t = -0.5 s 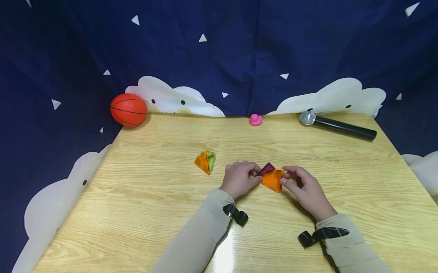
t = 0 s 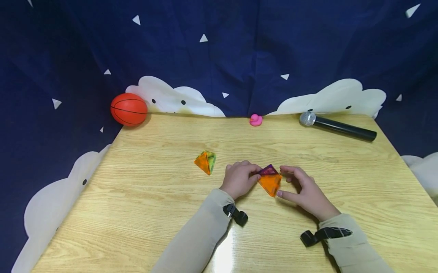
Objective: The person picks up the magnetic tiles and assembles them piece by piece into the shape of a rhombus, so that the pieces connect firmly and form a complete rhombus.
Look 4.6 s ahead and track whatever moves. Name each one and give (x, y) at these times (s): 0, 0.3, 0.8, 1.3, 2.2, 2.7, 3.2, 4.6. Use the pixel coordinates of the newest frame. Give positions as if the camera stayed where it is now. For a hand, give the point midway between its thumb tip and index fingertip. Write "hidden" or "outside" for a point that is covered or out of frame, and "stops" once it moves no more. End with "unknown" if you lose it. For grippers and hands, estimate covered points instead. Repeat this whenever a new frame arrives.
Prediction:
orange and green magnetic tile pyramid: (206, 162) (206, 162) (207, 162) (208, 162) (218, 166) (223, 170) (234, 179) (248, 185)
left hand: (263, 173) (263, 171) (236, 145) (211, 143) (225, 156) (230, 165) (236, 175) (236, 182)

